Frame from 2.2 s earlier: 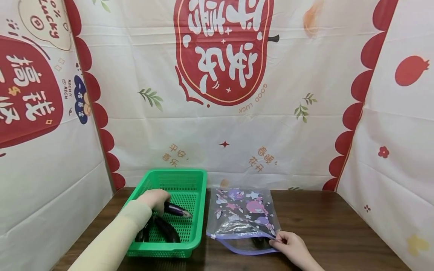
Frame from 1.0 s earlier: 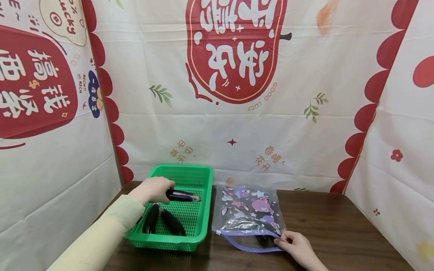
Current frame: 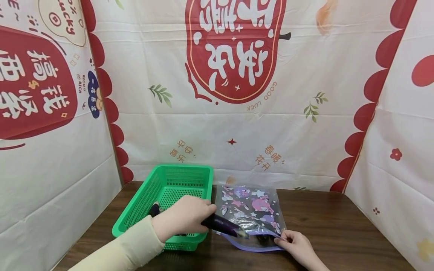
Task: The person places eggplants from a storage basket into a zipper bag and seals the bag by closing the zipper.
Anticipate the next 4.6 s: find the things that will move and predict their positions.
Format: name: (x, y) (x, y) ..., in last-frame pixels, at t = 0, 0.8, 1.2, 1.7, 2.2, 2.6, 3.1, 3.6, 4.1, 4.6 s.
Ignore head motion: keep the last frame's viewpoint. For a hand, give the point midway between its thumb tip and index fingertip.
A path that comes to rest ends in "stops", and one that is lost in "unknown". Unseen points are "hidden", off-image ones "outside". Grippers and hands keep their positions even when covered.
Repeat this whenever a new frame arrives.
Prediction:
dark purple eggplant: (220, 224) (241, 265) (242, 252) (244, 242) (246, 242) (244, 240) (243, 240) (243, 241) (246, 242) (247, 241)
left hand: (214, 224) (240, 266) (239, 259) (243, 250) (245, 253) (248, 251) (253, 254) (251, 262) (253, 252) (254, 239)

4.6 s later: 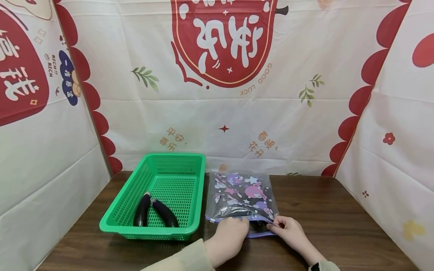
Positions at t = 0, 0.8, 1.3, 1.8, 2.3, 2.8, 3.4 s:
dark purple eggplant: (165, 213) (165, 213) (165, 213) (171, 218) (176, 215) (178, 192) (230, 248)
left hand: (248, 228) (230, 221) (186, 204) (181, 217) (182, 216) (189, 194) outside

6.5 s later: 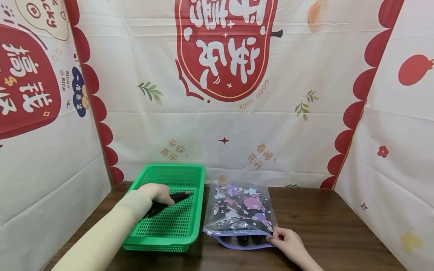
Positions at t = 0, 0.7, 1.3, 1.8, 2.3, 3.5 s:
dark purple eggplant: (168, 202) (229, 239) (222, 232) hidden hidden hidden
left hand: (176, 203) (236, 239) (248, 241) (248, 241) (228, 225) unknown

